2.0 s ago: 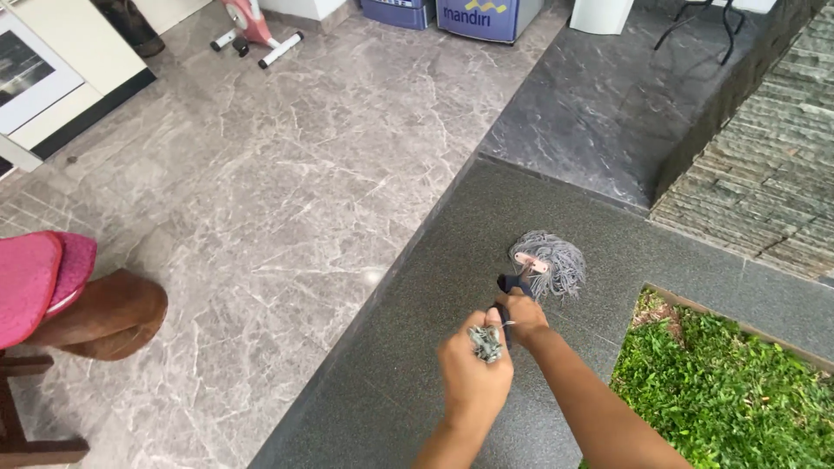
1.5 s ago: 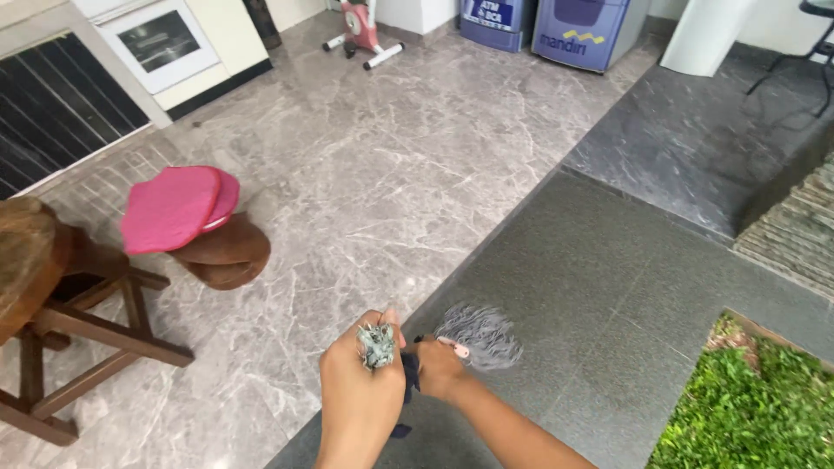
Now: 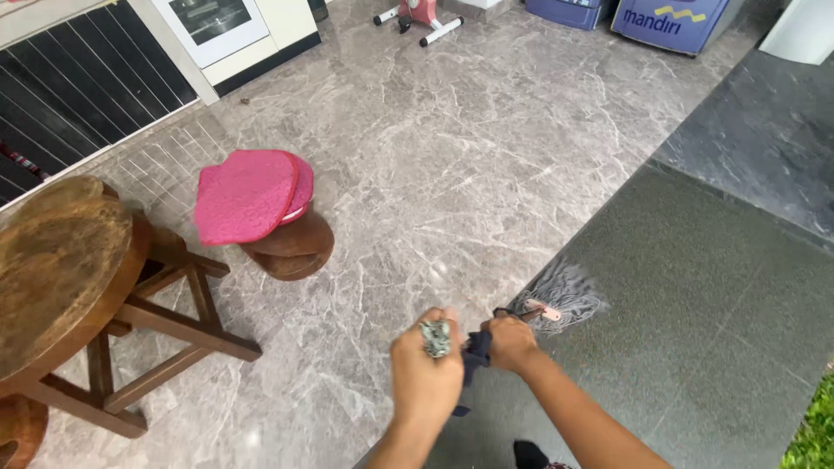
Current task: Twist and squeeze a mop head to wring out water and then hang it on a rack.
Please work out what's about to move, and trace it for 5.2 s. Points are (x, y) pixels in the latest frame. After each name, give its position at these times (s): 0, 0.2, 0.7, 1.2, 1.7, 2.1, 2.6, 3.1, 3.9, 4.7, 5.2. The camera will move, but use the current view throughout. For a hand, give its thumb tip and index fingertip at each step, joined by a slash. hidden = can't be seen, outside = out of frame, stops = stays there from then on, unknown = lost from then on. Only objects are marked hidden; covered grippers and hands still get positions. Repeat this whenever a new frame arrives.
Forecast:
gray string mop with cloth-wrapped handle: (482, 343) (373, 435) (501, 441) (758, 364) (703, 433) outside outside outside outside outside outside
left hand: (452, 317)/(456, 331) (302, 410)/(309, 446) (521, 400)/(526, 430) outside/(823, 403) (781, 468)/outside outside outside outside outside outside unknown
right hand: (492, 351)/(482, 330) (395, 429)/(394, 412) (495, 432)/(499, 417) (699, 378)/(704, 378) (643, 437)/(643, 418) outside outside outside outside outside outside

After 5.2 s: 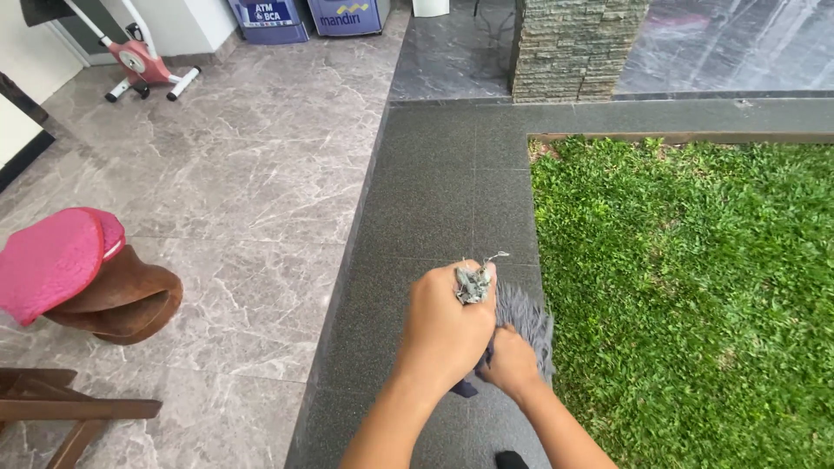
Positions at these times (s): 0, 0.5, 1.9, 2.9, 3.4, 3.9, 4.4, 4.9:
gray string mop with cloth-wrapped handle: (495, 332) (498, 298) outside (197, 425) outside outside (354, 375) outside
left hand: (489, 269)/(478, 298) (492, 239)/(484, 271) outside outside outside outside (279, 423)/(280, 454) outside
right hand: (482, 359)/(492, 343) (483, 322)/(486, 305) outside (260, 417)/(267, 402) outside outside (386, 394)/(396, 375) outside

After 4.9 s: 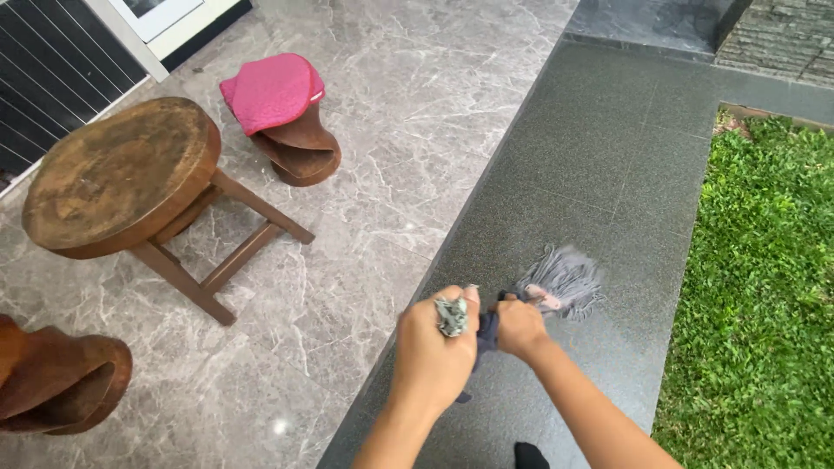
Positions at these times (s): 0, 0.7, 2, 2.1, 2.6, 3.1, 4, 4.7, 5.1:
gray string mop with cloth-wrapped handle: (495, 313) (492, 331) outside outside (680, 381) (749, 429) outside outside outside
left hand: (474, 291)/(461, 324) (479, 315)/(484, 338) (583, 432)/outside outside (722, 424)/(709, 455) outside outside outside outside
right hand: (493, 330)/(491, 320) (483, 336)/(486, 328) (518, 464)/(533, 450) outside/(556, 457) (628, 378)/(624, 362) (670, 424)/(680, 392) outside outside outside/(517, 456)

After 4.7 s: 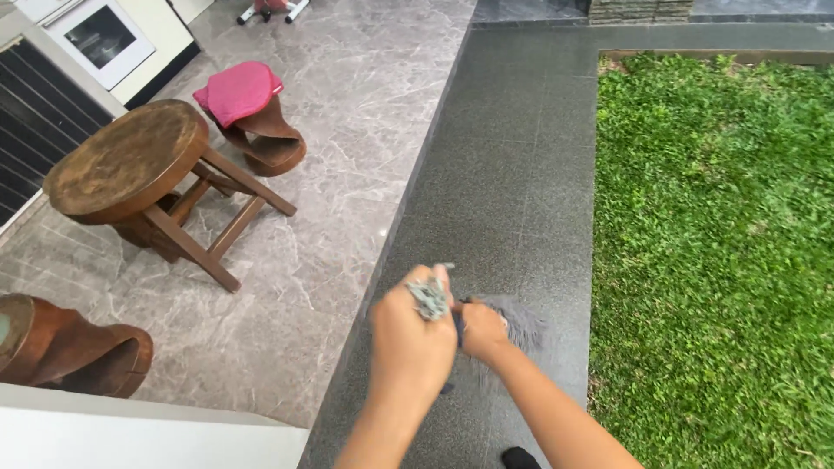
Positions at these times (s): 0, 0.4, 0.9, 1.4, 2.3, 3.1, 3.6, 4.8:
gray string mop with cloth-wrapped handle: (460, 323) (455, 266) outside (284, 406) (242, 408) outside (442, 356) outside
left hand: (441, 270)/(444, 302) (422, 276)/(428, 296) outside (132, 459)/outside outside outside (410, 411)/(406, 437) outside
right hand: (450, 331)/(448, 310) (460, 297)/(452, 285) (307, 455)/(302, 442) (312, 381)/(312, 391) (283, 401)/(305, 402) outside (456, 381)/(456, 358) outside

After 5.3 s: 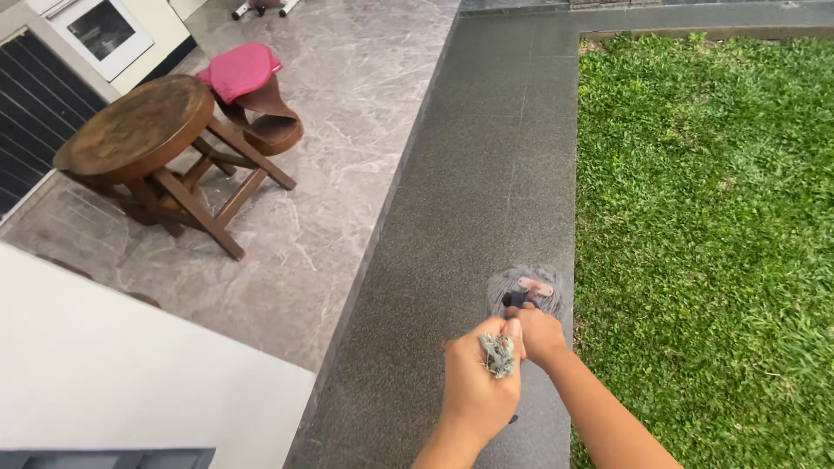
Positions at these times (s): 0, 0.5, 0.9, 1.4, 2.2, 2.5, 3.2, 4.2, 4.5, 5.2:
gray string mop with cloth-wrapped handle: (516, 301) (534, 279) outside outside outside outside outside (496, 386) (468, 449) outside
left hand: (519, 327)/(516, 354) (507, 306)/(502, 333) outside outside outside outside unknown
right hand: (506, 337)/(505, 318) (523, 317)/(519, 300) (486, 463)/(493, 443) outside (480, 463)/(482, 447) outside outside (495, 401)/(493, 372) (480, 447)/(474, 406) outside

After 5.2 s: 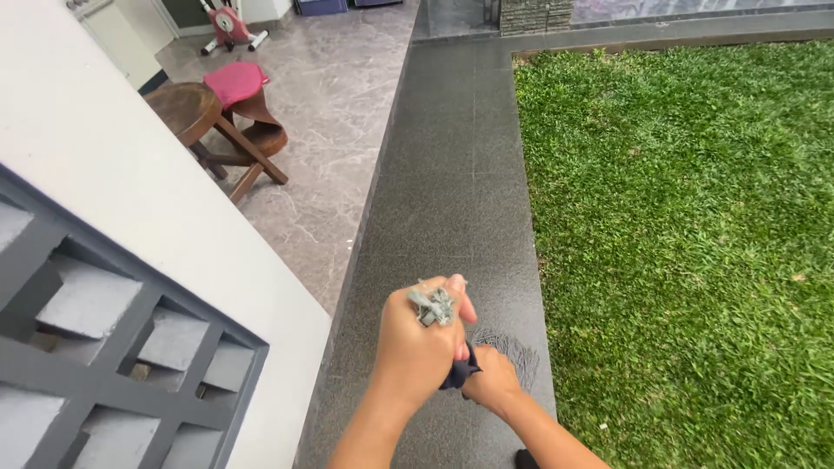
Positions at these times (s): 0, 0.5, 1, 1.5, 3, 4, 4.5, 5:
gray string mop with cloth-wrapped handle: (467, 358) (488, 225) (501, 203) (357, 432) outside (284, 386) outside outside
left hand: (459, 280)/(467, 325) (476, 179)/(485, 203) (479, 201)/(489, 220) (266, 422)/outside outside (204, 406)/(226, 411) outside outside
right hand: (448, 367)/(467, 374) (487, 261)/(482, 244) (500, 245)/(491, 237) (385, 434)/(379, 420) outside (336, 389)/(317, 379) outside outside

